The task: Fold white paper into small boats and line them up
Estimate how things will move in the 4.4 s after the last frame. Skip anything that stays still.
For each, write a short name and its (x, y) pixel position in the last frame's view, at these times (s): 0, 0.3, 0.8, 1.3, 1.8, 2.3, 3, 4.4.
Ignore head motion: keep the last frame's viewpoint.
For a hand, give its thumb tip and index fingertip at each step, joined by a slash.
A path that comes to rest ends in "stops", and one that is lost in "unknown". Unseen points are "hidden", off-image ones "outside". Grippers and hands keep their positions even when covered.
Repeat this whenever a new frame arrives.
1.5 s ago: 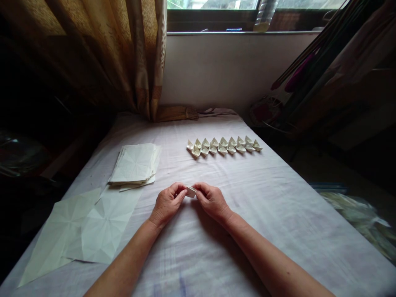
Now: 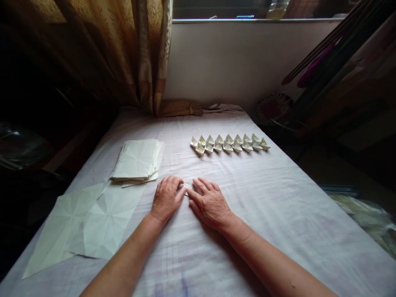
small folded paper boat: (186, 190) (187, 188) (185, 188) (186, 178) (185, 176) (185, 177) (185, 177) (185, 174)
left hand: (184, 188)/(184, 186) (184, 192)/(183, 186) (183, 191)/(183, 189) (183, 173)/(184, 176) (183, 174)/(184, 178) stops
right hand: (191, 201)/(187, 190) (193, 203)/(187, 193) (189, 189)/(187, 187) (188, 173)/(186, 176) (188, 175)/(187, 179) (188, 174)/(187, 178) (188, 174)/(188, 178) (196, 170)/(193, 173)

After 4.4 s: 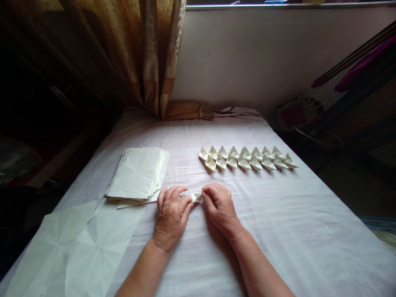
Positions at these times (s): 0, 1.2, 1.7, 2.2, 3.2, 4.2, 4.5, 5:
left hand: (190, 201)/(192, 202) (188, 192)/(186, 195) (188, 192)/(186, 193) (184, 190)/(186, 191) (191, 215)/(192, 197) (182, 212)/(186, 196) (179, 212)/(185, 196) (185, 206)/(185, 198)
right hand: (206, 193)/(203, 196) (201, 192)/(200, 195) (197, 194)/(197, 195) (196, 195)/(197, 195) (196, 209)/(191, 197) (192, 210)/(195, 191) (185, 214)/(185, 196) (205, 211)/(203, 193)

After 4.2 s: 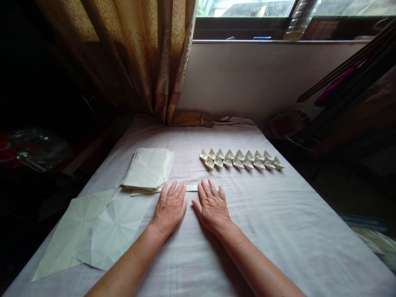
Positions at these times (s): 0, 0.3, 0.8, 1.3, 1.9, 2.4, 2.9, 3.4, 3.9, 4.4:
left hand: (184, 201)/(188, 188) (182, 200)/(187, 189) (187, 196)/(187, 190) (188, 195)/(190, 195) (183, 184)/(181, 174) (184, 186)/(186, 181) (183, 191)/(184, 177) (182, 191)/(186, 179) (183, 184)/(184, 179) (186, 178)/(186, 178)
right hand: (193, 200)/(196, 185) (187, 202)/(187, 189) (204, 201)/(203, 187) (204, 193)/(203, 184) (195, 184)/(193, 188) (193, 184)/(191, 188) (193, 187)/(190, 186) (195, 187)/(192, 187) (196, 188)/(195, 184) (192, 193)/(191, 197)

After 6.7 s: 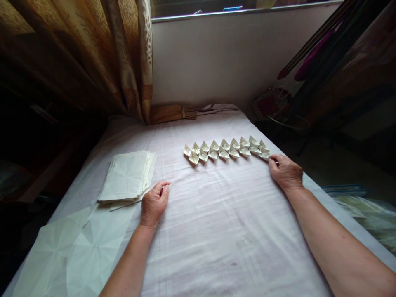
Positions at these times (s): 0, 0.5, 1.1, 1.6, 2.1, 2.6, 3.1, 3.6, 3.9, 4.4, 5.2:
creased white paper square: (125, 176) (125, 176) (125, 176) (125, 176) (125, 176) (125, 176) (125, 178) (170, 193) (178, 193) (187, 211) (187, 204)
left hand: (167, 186)/(169, 185) (167, 187)/(169, 185) (167, 186)/(169, 189) (169, 187)/(167, 198) (148, 199)/(148, 199) (134, 198)/(131, 195) (126, 196)/(128, 195) (176, 216)/(181, 218) (166, 213)/(169, 205) (172, 220)/(172, 227) (184, 217)/(179, 195)
right hand: (271, 160)/(269, 157) (271, 161)/(270, 154) (275, 165)/(277, 156) (233, 179)/(229, 174) (192, 196)/(187, 196) (193, 196)/(188, 197) (192, 196)/(188, 196) (193, 212)/(182, 208) (194, 210)/(190, 213) (208, 210)/(207, 216) (203, 197)/(203, 200)

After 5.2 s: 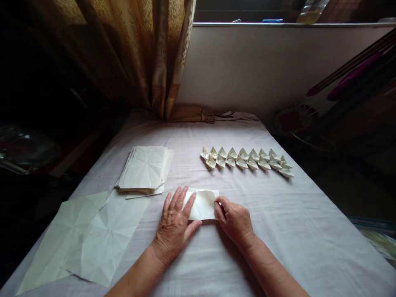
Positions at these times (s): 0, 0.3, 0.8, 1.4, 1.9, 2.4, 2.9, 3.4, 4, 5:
creased white paper square: (200, 205) (201, 202) (202, 212) (201, 212) (205, 209) (204, 215) (202, 211) (202, 207) stops
left hand: (197, 218)/(196, 195) (188, 214)/(185, 209) (189, 219)/(184, 198) (216, 240)/(215, 216) (201, 222)/(194, 195) (188, 226)/(187, 224) (188, 213)/(186, 193) (212, 234)/(212, 213) (209, 227)/(211, 208) (206, 223)/(209, 207)
right hand: (218, 201)/(216, 205) (222, 200)/(219, 203) (222, 207)/(220, 210) (222, 208)/(218, 201) (224, 207)/(223, 196) (226, 219)/(223, 206) (222, 207)/(218, 194) (221, 207)/(217, 209) stops

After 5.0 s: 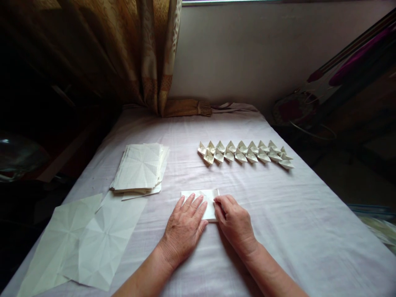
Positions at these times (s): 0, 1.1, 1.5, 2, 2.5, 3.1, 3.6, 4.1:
right hand: (219, 202)/(214, 203) (220, 202)/(216, 205) (220, 204)/(215, 202) (218, 204)/(214, 197) (219, 204)/(214, 199) (210, 214)/(214, 220) (224, 215)/(227, 219) (206, 244)/(204, 213)

